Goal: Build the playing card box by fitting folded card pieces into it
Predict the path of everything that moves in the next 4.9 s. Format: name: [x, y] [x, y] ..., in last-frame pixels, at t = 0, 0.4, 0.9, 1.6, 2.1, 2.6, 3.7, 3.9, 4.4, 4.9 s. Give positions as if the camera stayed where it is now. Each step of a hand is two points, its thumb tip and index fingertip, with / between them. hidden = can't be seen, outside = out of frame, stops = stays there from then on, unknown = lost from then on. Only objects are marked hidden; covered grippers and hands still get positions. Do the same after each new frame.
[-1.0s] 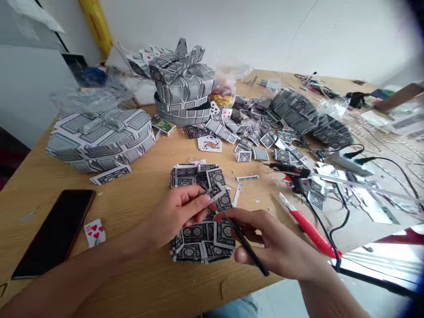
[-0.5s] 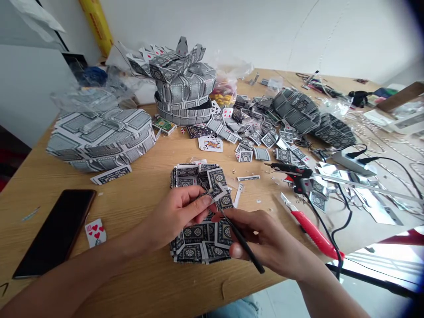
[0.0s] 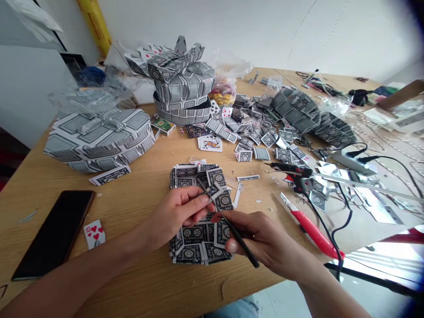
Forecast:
black-handled scissors: [227, 222] [224, 221] [224, 219] [268, 187] [248, 177] [254, 220] [243, 211] [249, 171] [232, 166] [252, 149]
folded playing card piece: [213, 193] [214, 195] [214, 195] [203, 187] [205, 196] [202, 184] [194, 178] [192, 174] [188, 173] [203, 150]
left hand: [213, 196]/[213, 212] [214, 199]/[214, 217] [214, 198]/[212, 215] [204, 180]/[206, 200] [208, 187]/[210, 211] [204, 183]/[204, 172] [200, 180]/[203, 201] [191, 178]/[193, 197] [185, 175]/[179, 197] [205, 162]/[203, 179]
right hand: [223, 247]/[218, 240] [219, 245]/[211, 233] [219, 244]/[211, 233] [226, 202]/[245, 196] [212, 192]/[232, 181] [209, 194]/[223, 196] [205, 185]/[216, 186] [198, 177]/[222, 169] [192, 168]/[207, 160] [211, 161]/[226, 142]

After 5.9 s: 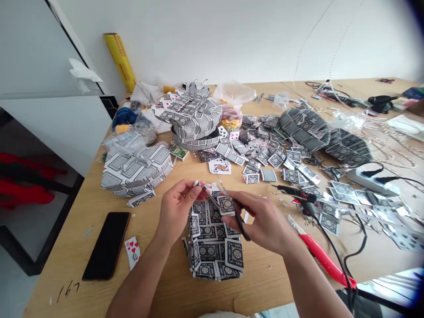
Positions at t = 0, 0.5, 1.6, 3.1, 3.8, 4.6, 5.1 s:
black-handled scissors: [232, 206] [226, 218] [222, 209] [232, 208] [243, 198] [257, 197] [257, 197]
folded playing card piece: [204, 187] [211, 190] [214, 195] [223, 195] [209, 187] [206, 187] [210, 195]
left hand: [204, 186]/[204, 187] [213, 191]/[208, 194] [216, 193]/[213, 200] [226, 197]/[224, 201] [213, 186]/[210, 185] [202, 181]/[199, 179] [205, 188]/[207, 180]
right hand: [224, 217]/[222, 197] [215, 233]/[229, 229] [206, 223]/[218, 224] [216, 218]/[224, 224] [230, 203]/[239, 198] [212, 195]/[208, 186] [220, 209]/[204, 188]

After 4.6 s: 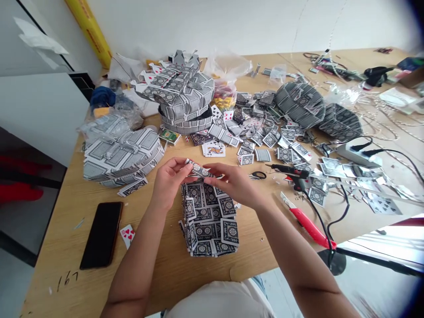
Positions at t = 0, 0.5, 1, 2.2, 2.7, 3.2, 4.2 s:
folded playing card piece: [199, 170] [204, 178] [193, 163] [198, 173] [198, 174] [199, 175] [202, 176]
left hand: [194, 164]/[191, 163] [198, 172]/[200, 163] [194, 167]/[197, 164] [189, 171]/[184, 177] [191, 176]/[190, 178] [189, 177]/[192, 177] [191, 177]/[198, 175]
right hand: [205, 179]/[201, 169] [215, 192]/[197, 171] [198, 166]/[192, 167] [210, 171]/[204, 171] [207, 172]/[202, 173] [211, 172]/[203, 174] [216, 177]/[212, 179]

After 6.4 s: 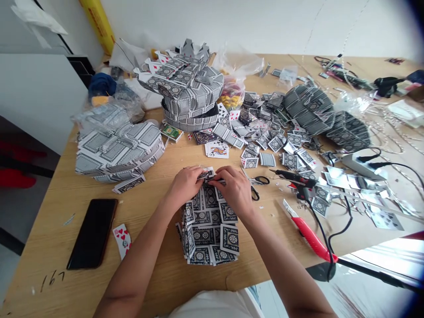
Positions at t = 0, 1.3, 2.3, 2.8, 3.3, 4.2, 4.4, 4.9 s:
left hand: [202, 178]/[206, 176] [203, 180]/[206, 176] [205, 180]/[208, 176] [208, 180]/[213, 172] [204, 178]/[210, 176] [205, 178]/[212, 176] [205, 178]/[210, 175] [201, 176]/[216, 170]
right hand: [212, 179]/[214, 180] [212, 179]/[213, 171] [221, 172]/[219, 177] [215, 180]/[215, 179] [217, 180]/[215, 179] [219, 180]/[215, 177] [219, 180]/[215, 179] [231, 173]/[229, 178]

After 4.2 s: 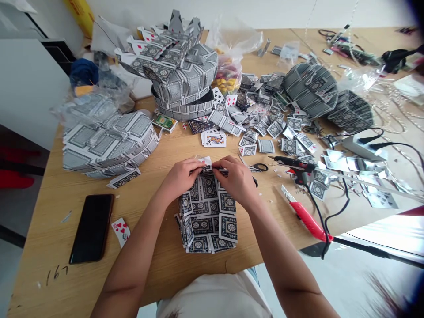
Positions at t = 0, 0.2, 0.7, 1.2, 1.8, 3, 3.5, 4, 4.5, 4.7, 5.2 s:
folded playing card piece: [207, 169] [207, 168] [209, 168] [214, 168] [218, 169] [212, 170] [215, 170] [218, 169] [214, 168] [211, 168] [228, 160]
left hand: [201, 169]/[208, 166] [201, 168]/[207, 166] [196, 166]/[212, 159] [207, 170]/[210, 170] [211, 173]/[211, 174] [205, 175]/[206, 175] [207, 174]/[211, 174] [210, 171]/[213, 172] [211, 171]/[210, 172] [209, 172]/[209, 172] [206, 173]/[209, 173]
right hand: [216, 170]/[211, 167] [216, 169]/[211, 169] [228, 161]/[226, 167] [226, 167]/[224, 172] [228, 176]/[225, 174] [228, 176]/[226, 173] [226, 181]/[224, 170] [225, 180]/[224, 169] [220, 171]/[215, 171] [215, 171]/[212, 173] [235, 155]/[234, 156]

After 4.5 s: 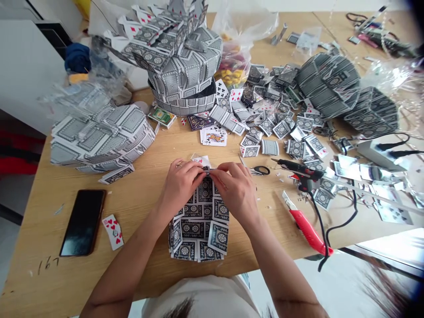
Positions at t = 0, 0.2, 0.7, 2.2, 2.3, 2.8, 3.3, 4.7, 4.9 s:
folded playing card piece: [208, 170] [206, 170] [222, 164] [231, 172] [231, 171] [234, 160] [213, 171] [202, 171] [201, 172]
left hand: [205, 173]/[204, 173] [203, 174]/[204, 173] [200, 174]/[203, 175] [220, 191]/[226, 179] [221, 193]/[227, 182] [209, 187]/[212, 186] [200, 177]/[207, 161] [198, 173]/[204, 172] [198, 173]/[204, 172]
right hand: [214, 174]/[209, 173] [209, 174]/[206, 175] [230, 159]/[229, 160] [229, 173]/[225, 169] [230, 173]/[225, 169] [235, 158]/[234, 156] [223, 171]/[223, 175] [204, 177]/[200, 181] [202, 176]/[200, 180]

